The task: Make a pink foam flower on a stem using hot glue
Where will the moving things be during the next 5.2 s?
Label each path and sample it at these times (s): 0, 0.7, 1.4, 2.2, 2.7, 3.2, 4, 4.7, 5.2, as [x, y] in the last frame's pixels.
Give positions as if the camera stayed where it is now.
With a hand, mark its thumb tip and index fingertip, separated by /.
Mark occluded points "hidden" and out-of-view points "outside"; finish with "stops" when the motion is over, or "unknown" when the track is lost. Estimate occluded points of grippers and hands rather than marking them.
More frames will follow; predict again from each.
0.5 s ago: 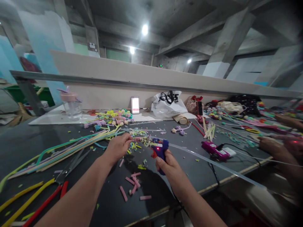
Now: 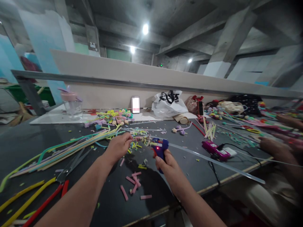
blue hot glue gun: [160, 149] [165, 154] [157, 154] [160, 161] [162, 157] stops
short pink foam piece: [130, 180] [130, 180] [130, 180] [130, 180] [130, 174] [129, 168] [138, 137] hidden hidden
right hand: [157, 156]/[154, 151] [163, 151]/[158, 151] [159, 149]/[156, 151] [167, 163]/[166, 165] [132, 177]/[129, 178] [132, 171]/[125, 168] [142, 136]/[141, 139] stops

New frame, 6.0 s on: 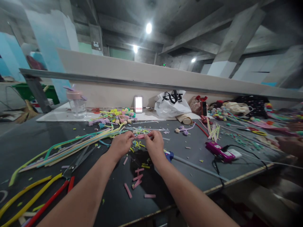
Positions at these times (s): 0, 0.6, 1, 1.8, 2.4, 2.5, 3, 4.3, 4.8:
short pink foam piece: [140, 170] [140, 170] [140, 170] [136, 168] [140, 156] [143, 145] [141, 138] hidden hidden
right hand: [147, 135]/[148, 137] [147, 136]/[148, 137] [151, 144]/[149, 142] [141, 169]/[137, 171] [147, 154]/[144, 156] [148, 146]/[146, 148] [147, 138]/[145, 141] [148, 138]/[146, 140] [150, 135]/[149, 135]

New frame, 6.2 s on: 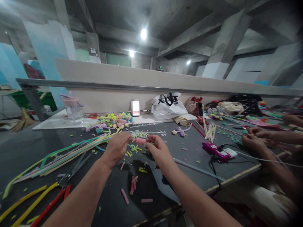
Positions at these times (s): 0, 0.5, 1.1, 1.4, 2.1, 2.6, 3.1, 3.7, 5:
pink foam flower on a stem: [141, 141] [136, 132] [167, 193] [150, 215] [161, 223] outside outside stops
left hand: [131, 139]/[132, 140] [128, 131]/[128, 132] [159, 196]/[149, 210] [139, 223]/outside outside outside outside outside outside
right hand: [147, 143]/[147, 138] [181, 173]/[176, 164] [217, 222]/[201, 202] outside/[169, 202] outside/[159, 210] outside outside outside outside

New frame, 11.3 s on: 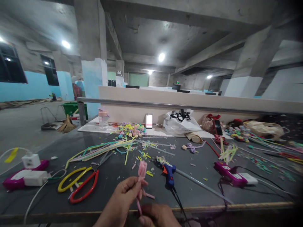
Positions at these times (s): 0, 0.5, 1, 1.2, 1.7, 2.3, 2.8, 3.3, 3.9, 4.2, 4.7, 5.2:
pink foam flower on a stem: [142, 170] [148, 182] [149, 183] [144, 182] [137, 180] [144, 190] [145, 195] [144, 197] [143, 200] [143, 201] [145, 201] [146, 197]
left hand: [143, 182]/[146, 187] [148, 194]/[149, 204] [144, 194]/[145, 189] [145, 194]/[145, 186] [139, 189]/[136, 194] [138, 196]/[140, 191] [142, 201]/[144, 196] [143, 204]/[144, 199] [144, 205]/[147, 204] [143, 207]/[146, 206] [142, 200]/[144, 202] [140, 209]/[146, 195]
right hand: [141, 213]/[140, 218] [148, 196]/[142, 194] [147, 194]/[145, 198] [146, 194]/[143, 199] [146, 194]/[142, 192] [144, 197]/[145, 180] [145, 196]/[145, 188] [147, 193]/[145, 189] [147, 193]/[144, 192] [149, 191]/[144, 189] [144, 205]/[140, 193] [143, 199]/[142, 195]

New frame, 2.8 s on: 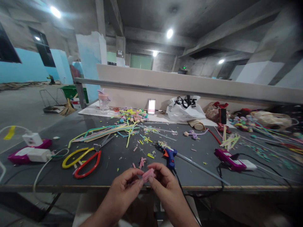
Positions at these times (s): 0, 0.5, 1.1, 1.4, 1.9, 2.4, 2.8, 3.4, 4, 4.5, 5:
pink foam flower on a stem: [148, 175] [147, 177] [146, 180] [146, 180] [148, 181] [149, 177] [148, 178] [145, 176] [145, 180] [147, 181] [148, 183]
left hand: [145, 181]/[147, 177] [146, 183]/[147, 179] [147, 184]/[149, 183] [146, 186]/[148, 185] [145, 179]/[147, 181] [143, 187]/[148, 175] [141, 185]/[145, 186] [144, 176]/[146, 189] [147, 180]/[144, 198] [146, 187]/[138, 199] [144, 191]/[145, 192]
right hand: [148, 177]/[148, 169] [151, 175]/[148, 170] [151, 174]/[147, 172] [152, 173]/[148, 171] [146, 184]/[143, 174] [146, 179]/[145, 175] [145, 179]/[144, 177] [148, 178]/[145, 165] [146, 177]/[147, 176] [145, 184]/[145, 174] [146, 184]/[147, 182]

